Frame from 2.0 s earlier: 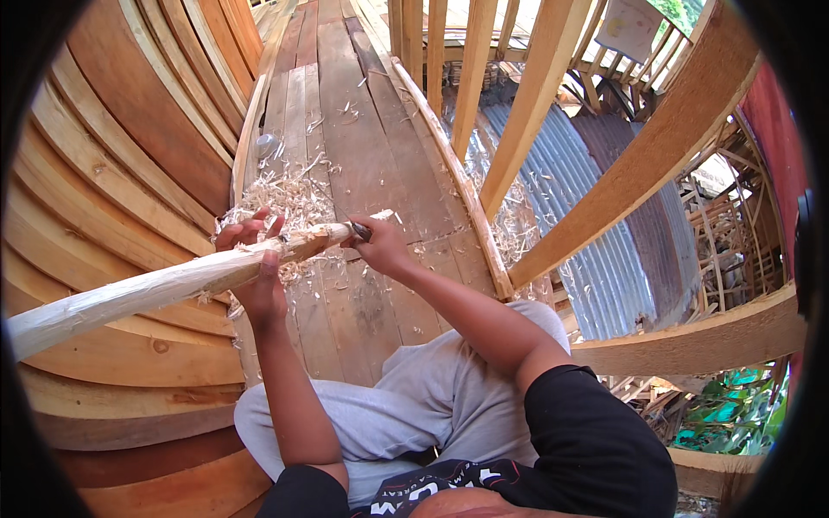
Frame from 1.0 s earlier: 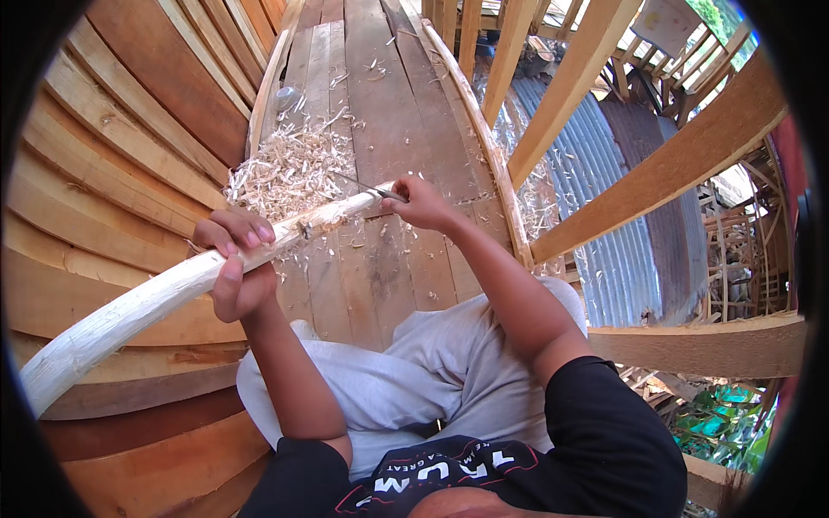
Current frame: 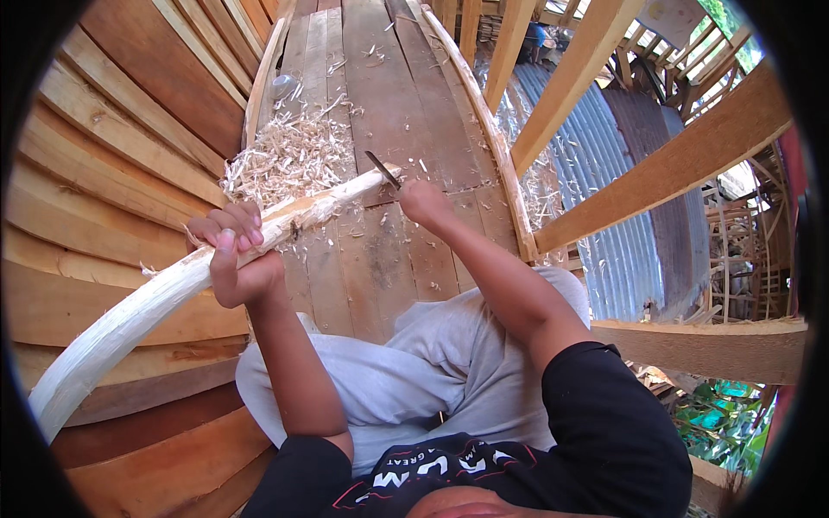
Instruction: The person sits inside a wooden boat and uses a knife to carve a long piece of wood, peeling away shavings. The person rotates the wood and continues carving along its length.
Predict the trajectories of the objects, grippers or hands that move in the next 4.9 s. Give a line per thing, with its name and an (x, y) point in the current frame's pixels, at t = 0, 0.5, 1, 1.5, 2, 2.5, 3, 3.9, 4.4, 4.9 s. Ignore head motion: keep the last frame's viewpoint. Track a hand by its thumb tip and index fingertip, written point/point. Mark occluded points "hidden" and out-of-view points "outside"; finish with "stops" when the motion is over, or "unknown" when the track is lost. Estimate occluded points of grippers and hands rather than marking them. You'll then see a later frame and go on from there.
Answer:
long peeled wooden stick: (214, 258) (204, 268) (209, 234) (214, 238) (208, 220) (214, 250) (221, 256) (202, 252) (205, 256) (212, 260)
dark-handled knife: (392, 180) (368, 174) (361, 180) (368, 180) (374, 178) (355, 187) (406, 185) (351, 191) (356, 184) (349, 191)
left hand: (226, 237)/(218, 242) (204, 254)/(200, 262) (207, 205)/(198, 201) (220, 220)/(220, 226) (202, 207)/(207, 199) (217, 243)/(223, 238) (237, 248)/(239, 238) (210, 242)/(216, 242) (225, 245)/(226, 238) (229, 249)/(229, 241)
right hand: (403, 182)/(406, 199) (381, 180)/(386, 199) (372, 177)/(382, 211) (379, 175)/(383, 210) (384, 172)/(390, 208) (372, 183)/(380, 199) (413, 186)/(417, 197) (372, 186)/(382, 202) stops

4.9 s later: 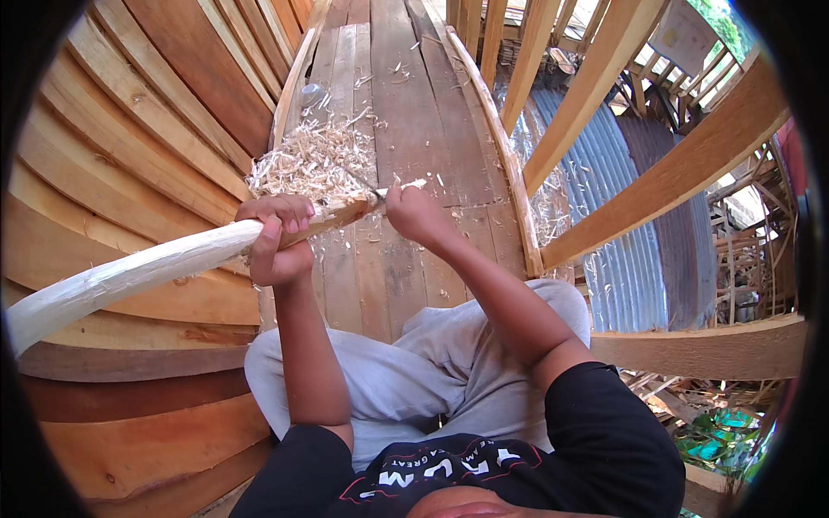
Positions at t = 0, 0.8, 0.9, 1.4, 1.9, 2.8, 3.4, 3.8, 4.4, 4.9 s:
long peeled wooden stick: (250, 233) (246, 232) (252, 229) (254, 227) (254, 226) (250, 233) (246, 236) (250, 235) (254, 232) (256, 201)
dark-handled knife: (376, 194) (383, 196) (396, 190) (411, 190) (421, 189) (413, 193) (394, 199) (408, 197) (420, 193) (421, 194)
left hand: (268, 225)/(267, 219) (263, 228)/(263, 222) (269, 225)/(270, 217) (269, 226)/(270, 221) (267, 220)/(269, 213) (265, 239)/(266, 231) (265, 243)/(263, 235) (270, 242)/(269, 233) (273, 242)/(270, 232) (251, 210)/(262, 171)
right hand: (397, 191)/(404, 206) (397, 191)/(406, 205) (408, 188)/(415, 205) (422, 197)/(423, 203) (437, 192)/(442, 203) (425, 186)/(429, 198) (414, 198)/(418, 207) (421, 200)/(425, 206) (439, 200)/(437, 200) (433, 195)/(439, 212)

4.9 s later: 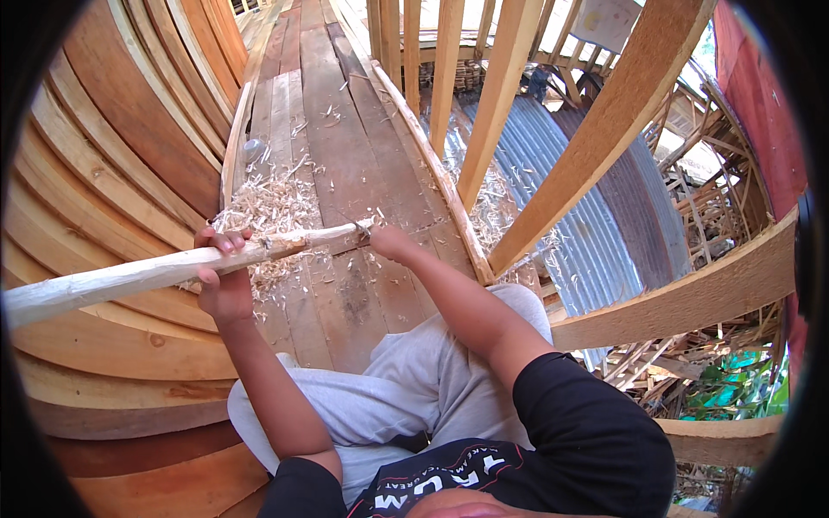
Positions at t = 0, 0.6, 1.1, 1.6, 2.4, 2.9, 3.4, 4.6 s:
long peeled wooden stick: (207, 262) (207, 279) (200, 280) (200, 283) (195, 288) (200, 288) (199, 287) (149, 342)
dark-handled knife: (361, 231) (352, 237) (340, 237) (326, 246) (324, 242) (325, 246) (358, 238) (385, 216)
left hand: (204, 270)/(208, 235) (202, 269)/(205, 266) (200, 270)/(206, 270) (207, 269)/(211, 268) (193, 270)/(200, 274) (201, 274)/(208, 277) (203, 272)/(210, 274) (145, 335)/(149, 331)
right hand: (372, 229)/(381, 244) (362, 235)/(371, 258) (354, 242)/(363, 253) (339, 241)/(348, 250) (340, 242)/(347, 252) (347, 242)/(351, 252) (376, 245)/(378, 246) (374, 245)/(371, 215)

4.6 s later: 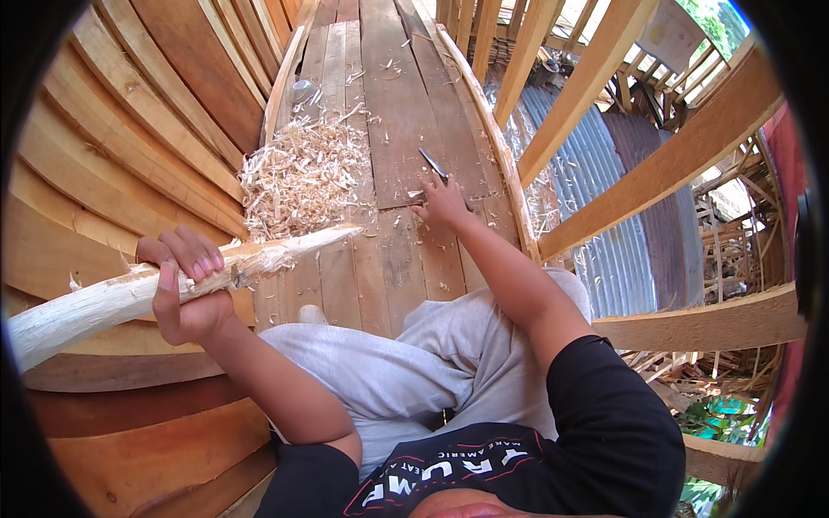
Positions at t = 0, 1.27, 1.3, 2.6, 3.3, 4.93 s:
long peeled wooden stick: (171, 281) (157, 279) (157, 280) (144, 305) (152, 292) hidden
left hand: (166, 272)/(172, 268) (163, 268)/(165, 260) (162, 269)/(165, 260) (137, 294)/(141, 287) (149, 278)/(154, 278) unknown
right hand: (423, 205)/(425, 174) (311, 117)/(314, 104) (309, 117)/(310, 105) (368, 296)/(343, 269) (381, 246)/(364, 218) (359, 223)/(360, 224)

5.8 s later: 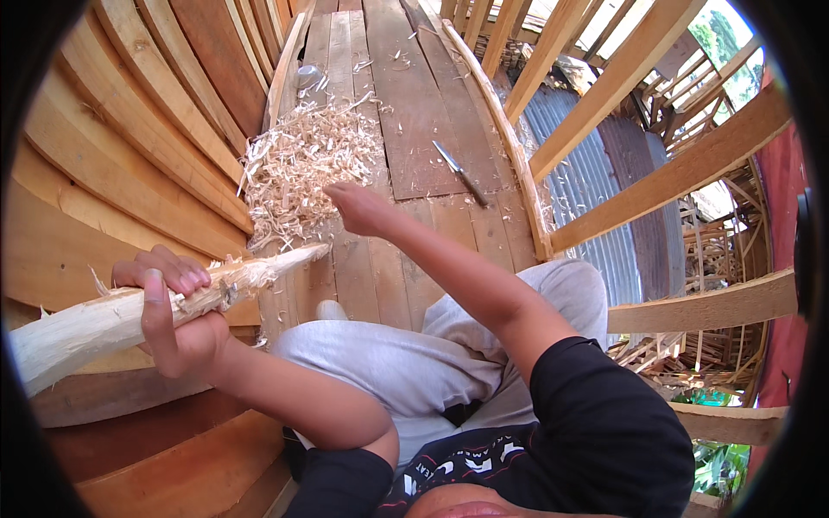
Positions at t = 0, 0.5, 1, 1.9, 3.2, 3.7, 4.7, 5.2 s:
long peeled wooden stick: (155, 308) (148, 316) (143, 333) (143, 326) (143, 334) (144, 332) (153, 315) (156, 310)
left hand: (152, 285)/(153, 279) (143, 295)/(148, 288) (126, 316)/(128, 303) (127, 311)/(129, 299) (121, 325)/(129, 316) (121, 318)/(132, 311) (137, 296)/(141, 287) (140, 289)/(150, 287)
right hand: (337, 209)/(322, 190) (374, 236)/(356, 213) (325, 275)/(302, 257) (350, 281)/(335, 271) (374, 297)/(342, 292) (376, 222)/(368, 212) (408, 101)/(412, 93) (380, 202)/(375, 185)

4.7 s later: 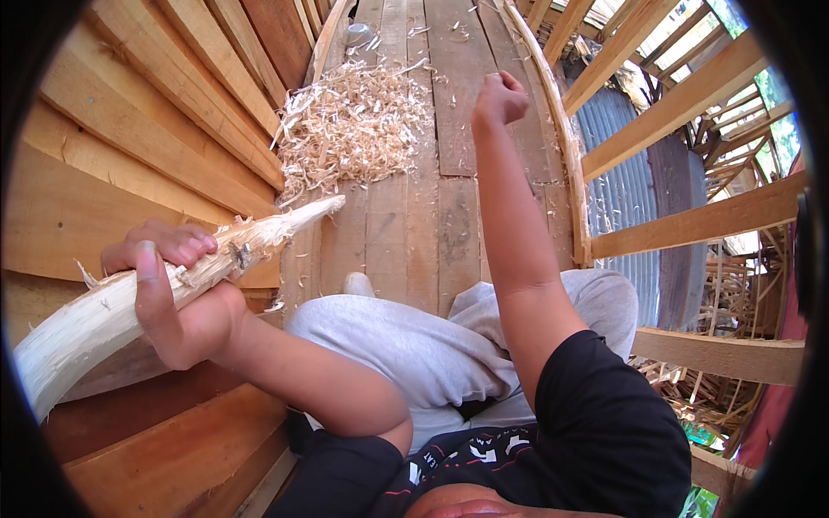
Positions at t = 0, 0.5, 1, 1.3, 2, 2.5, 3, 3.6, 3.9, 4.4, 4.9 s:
long peeled wooden stick: (158, 287) (162, 282) (163, 282) (159, 287) (166, 278) (167, 280) (181, 267) (181, 251) (186, 242) (183, 253) (294, 179)
dark-handled knife: (506, 154) (506, 154) (506, 154) (506, 154) (506, 154) (506, 154) (506, 154) (506, 154) (506, 154) (506, 154) (520, 164)
pile of wood shavings: (351, 126) (351, 126) (351, 126) (351, 126) (348, 126) (342, 123) (340, 108) (336, 115) stops
left hand: (140, 265)/(147, 253) (144, 256)/(157, 253) (147, 254)/(157, 249) (143, 259)/(157, 257) (149, 259)/(153, 246) (152, 262)/(159, 252) (160, 245)/(169, 238) (154, 250)/(168, 236) (158, 241)/(168, 224) (179, 226)/(186, 224) (343, 157)/(331, 157)
right hand: (466, 73)/(471, 66) (421, 174)/(419, 156) (408, 160)/(405, 159) (407, 131)/(409, 130) (390, 127)/(407, 115) (362, 128)/(370, 111) (436, 94)/(454, 88) (390, 81)/(396, 75) (415, 80)/(429, 71) (485, 146)/(488, 141) (514, 175)/(520, 168)

